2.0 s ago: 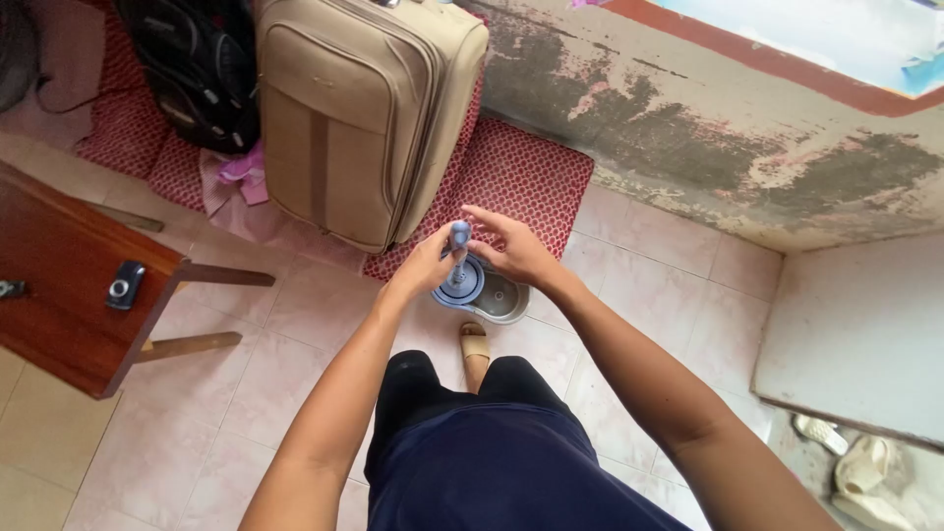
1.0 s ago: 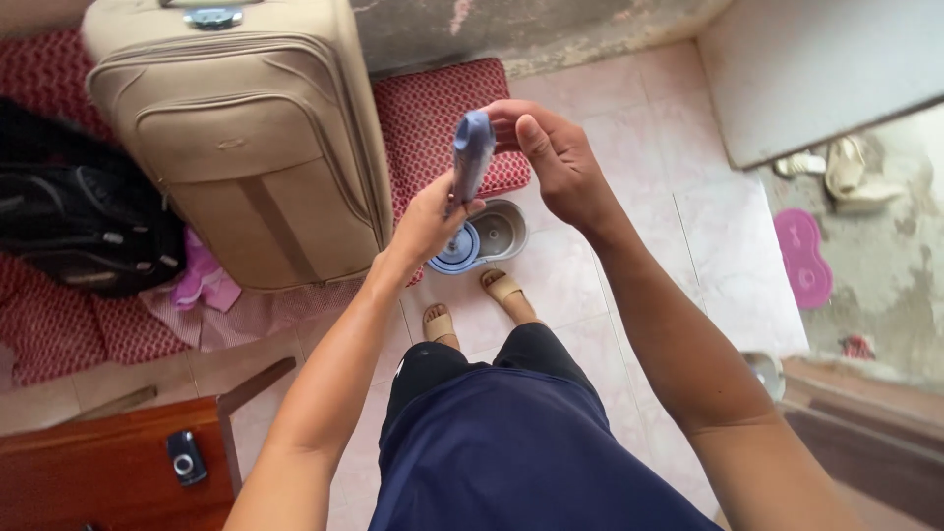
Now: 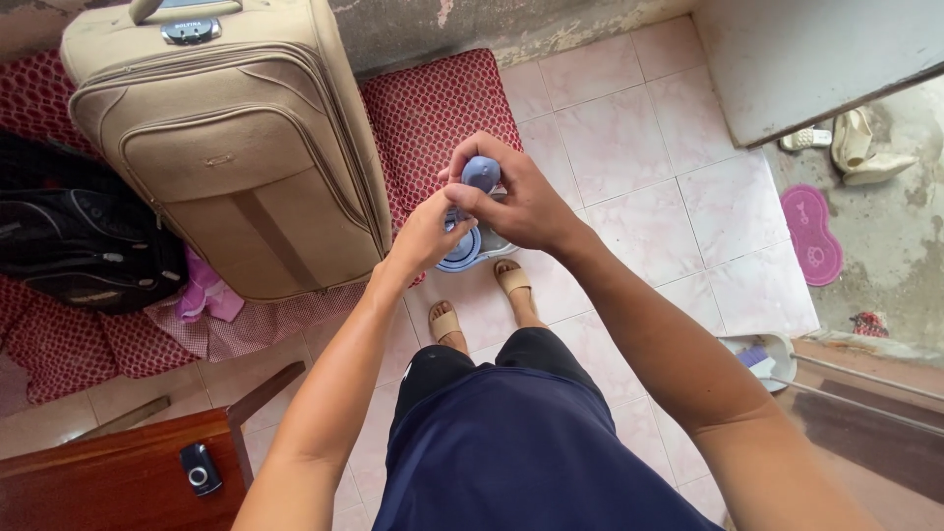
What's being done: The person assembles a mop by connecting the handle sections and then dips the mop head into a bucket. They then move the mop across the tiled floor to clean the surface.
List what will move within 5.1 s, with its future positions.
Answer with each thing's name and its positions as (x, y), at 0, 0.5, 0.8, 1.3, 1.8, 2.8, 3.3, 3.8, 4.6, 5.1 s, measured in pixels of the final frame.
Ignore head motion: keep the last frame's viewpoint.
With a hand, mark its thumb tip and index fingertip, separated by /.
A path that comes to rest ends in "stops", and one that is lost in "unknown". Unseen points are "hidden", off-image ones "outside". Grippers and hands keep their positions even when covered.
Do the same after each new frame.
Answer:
blue spin mop with metal pole: (470, 189) (487, 189) (510, 163) (504, 156) (528, 177) (605, 142) (615, 146) (617, 163) (623, 179) (605, 199)
left hand: (475, 223)/(469, 195) (482, 221)/(473, 195) (503, 215)/(493, 191) (500, 206)/(499, 182) (514, 208)/(511, 178) (508, 181)/(503, 175) (551, 194)/(542, 173) (616, 193)/(611, 151) (673, 187)/(660, 157) (624, 192)/(626, 164)
right hand: (452, 193)/(455, 175) (475, 204)/(473, 190) (512, 176)/(509, 153) (518, 209)/(507, 173) (499, 226)/(480, 212) (559, 167)/(561, 159) (583, 168)/(583, 161) (576, 193)/(576, 185) (613, 164)/(601, 148) (604, 154)/(582, 143)

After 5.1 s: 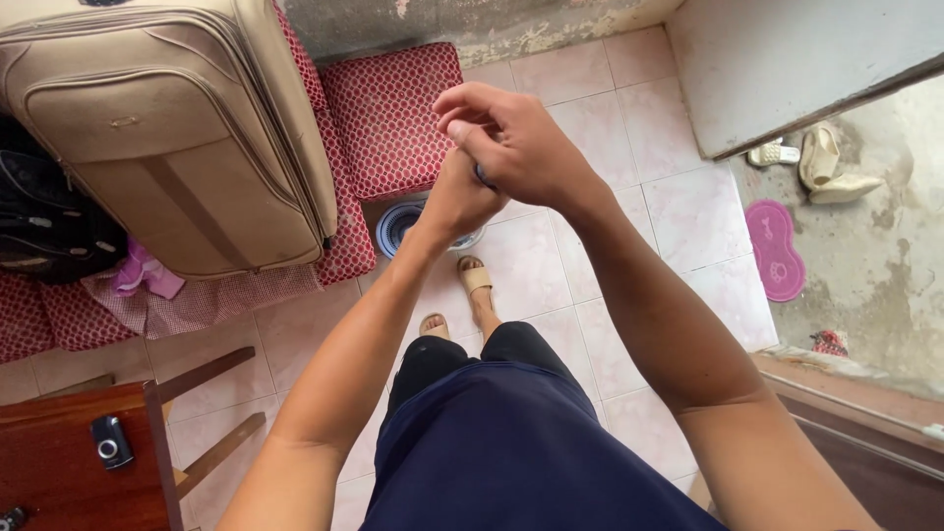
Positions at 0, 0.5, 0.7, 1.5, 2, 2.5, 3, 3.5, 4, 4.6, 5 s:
blue spin mop with metal pole: (481, 176) (430, 238) (476, 181) (543, 190) (555, 181) (582, 180) (572, 185) (540, 142) (534, 184) (536, 168) (488, 175)
left hand: (512, 173)/(516, 145) (503, 181)/(508, 150) (517, 187)/(517, 158) (548, 190)/(541, 157) (503, 206)/(499, 206) (511, 190)/(508, 187) (502, 207)/(504, 199) (470, 208)/(475, 191) (506, 195)/(508, 170) (575, 170)/(551, 163) (540, 182)/(537, 157)
right hand: (458, 124)/(441, 113) (434, 100)/(439, 143) (480, 79)/(473, 124) (514, 209)/(514, 206) (542, 177)/(542, 165) (567, 167)/(567, 153) (562, 167)/(564, 148) (517, 169)/(516, 153) (513, 202)/(506, 189) (573, 72)/(558, 51) (448, 155)/(452, 122)

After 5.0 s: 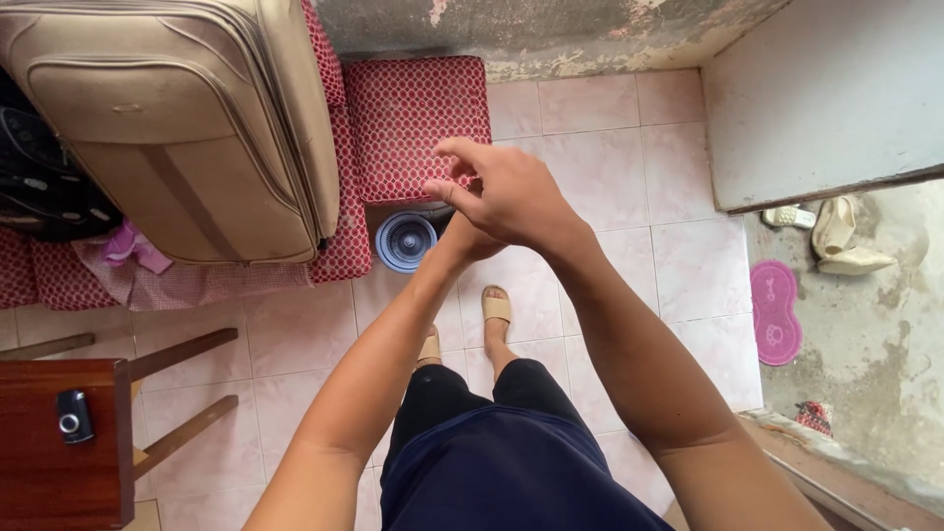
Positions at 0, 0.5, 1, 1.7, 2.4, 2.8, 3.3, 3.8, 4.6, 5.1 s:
blue spin mop with metal pole: (475, 207) (468, 196) (465, 222) (460, 219) (463, 218) (472, 206) (471, 226) (464, 231) (561, 225) (557, 195)
left hand: (531, 216)/(531, 189) (511, 209)/(513, 194) (506, 247)/(506, 234) (503, 230)/(502, 218) (517, 226)/(515, 209) (514, 219)/(518, 202) (498, 238)/(501, 226) (485, 234)/(485, 219) (608, 236)/(621, 190) (485, 230)/(489, 242)
right hand: (428, 188)/(440, 151) (449, 171)/(453, 157) (453, 209)/(456, 207) (439, 205)/(446, 202) (427, 204)/(448, 201) (449, 181)/(455, 181) (456, 199)/(458, 203) (440, 206)/(447, 217) (509, 226)/(503, 219) (529, 212)/(530, 200)

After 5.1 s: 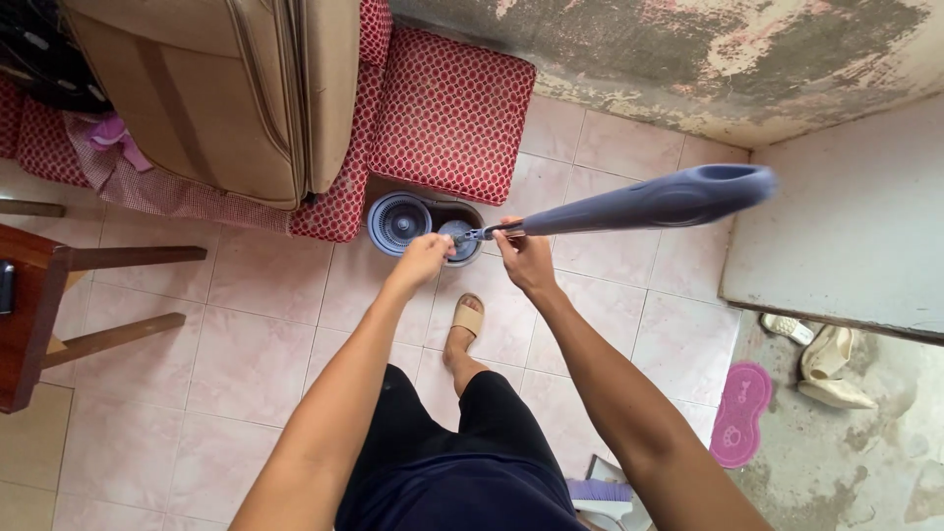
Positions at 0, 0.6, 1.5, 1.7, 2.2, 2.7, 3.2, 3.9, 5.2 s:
blue spin mop with metal pole: (531, 226) (532, 241) (470, 224) (446, 220) (439, 206) (456, 212) (447, 218) (412, 205) (331, 185)
left hand: (450, 236)/(452, 249) (471, 220)/(473, 223) (407, 216)/(397, 205) (392, 214)/(390, 205) (362, 198)/(376, 197) (369, 206)/(383, 206) (375, 207)/(384, 203) (369, 236)/(373, 221) (329, 223)/(333, 178)
right hand: (495, 233)/(502, 221) (481, 227)/(490, 213) (393, 210)/(401, 194) (372, 208)/(380, 192) (350, 188)/(360, 170) (372, 193)/(381, 179) (370, 196)/(379, 183) (348, 198)/(357, 182) (311, 191)/(321, 170)

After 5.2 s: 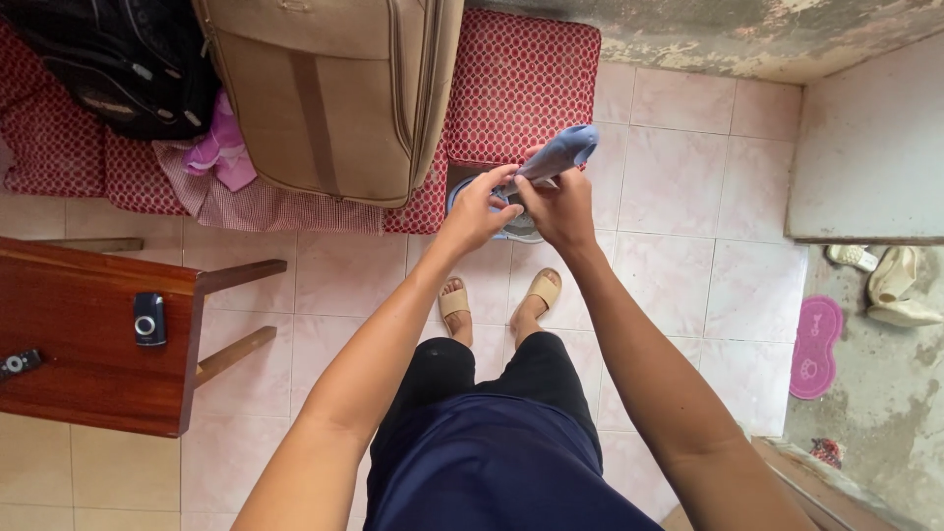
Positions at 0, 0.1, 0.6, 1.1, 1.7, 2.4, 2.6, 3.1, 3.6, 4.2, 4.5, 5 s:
blue spin mop with metal pole: (528, 171) (530, 168) (534, 153) (532, 149) (511, 149) (487, 143) (487, 141) (490, 162) (497, 167) (499, 170) (501, 180) (503, 195)
left hand: (519, 211)/(515, 164) (524, 202)/(520, 160) (522, 175)/(530, 147) (528, 167)/(530, 146) (520, 163)/(516, 143) (524, 158)/(526, 143) (528, 152)/(530, 130) (552, 174)/(548, 161) (559, 175)/(565, 145) (546, 191)/(545, 171) (545, 200)/(545, 173) (550, 207)/(556, 185)
right hand: (520, 179)/(529, 156) (519, 174)/(530, 152) (519, 167)/(537, 127) (518, 156)/(534, 108) (486, 133)/(503, 110) (449, 99)/(482, 111) (455, 98)/(485, 111) (493, 112)/(513, 124) (478, 115)/(507, 127) (474, 129)/(503, 147) (481, 148)/(508, 162) (466, 167)/(497, 174)

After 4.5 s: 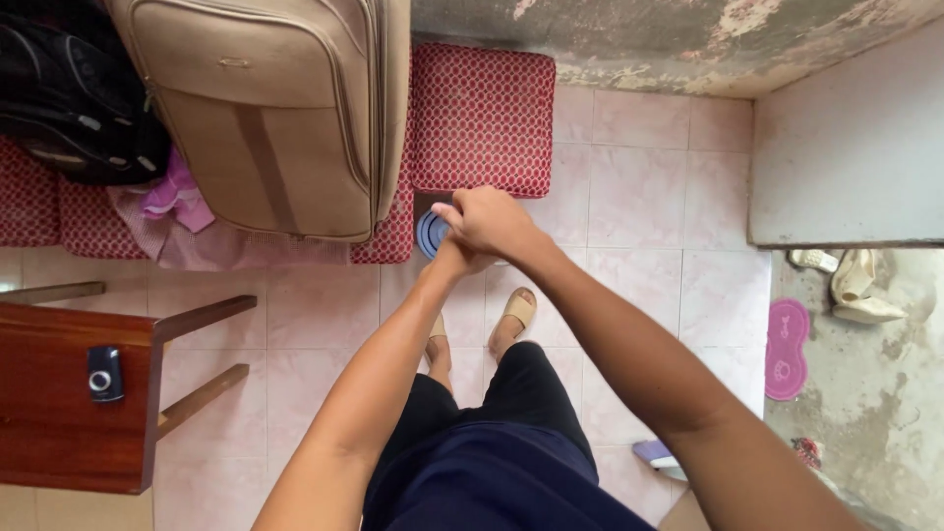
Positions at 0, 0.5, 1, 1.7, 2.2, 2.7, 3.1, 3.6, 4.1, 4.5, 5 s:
blue spin mop with metal pole: (460, 233) (458, 256) hidden hidden (465, 235) (461, 242) (451, 238) hidden hidden hidden hidden
left hand: (507, 246)/(505, 219) (509, 259)/(514, 236) (503, 256)/(509, 233) (512, 228)/(514, 204) (521, 237)/(526, 213) (498, 255)/(493, 238) (483, 245)/(486, 222) (478, 237)/(478, 217) (480, 243)/(472, 222) (478, 243)/(477, 221) (473, 239)/(483, 213)
right hand: (434, 209)/(464, 217) (413, 243)/(449, 240) (415, 235)/(449, 233) (424, 220)/(454, 216) (442, 209)/(457, 195) (435, 193)/(455, 197) (403, 215)/(424, 200) (411, 215)/(425, 192) (412, 200)/(437, 199) (409, 192)/(429, 205) (408, 197)/(418, 209)

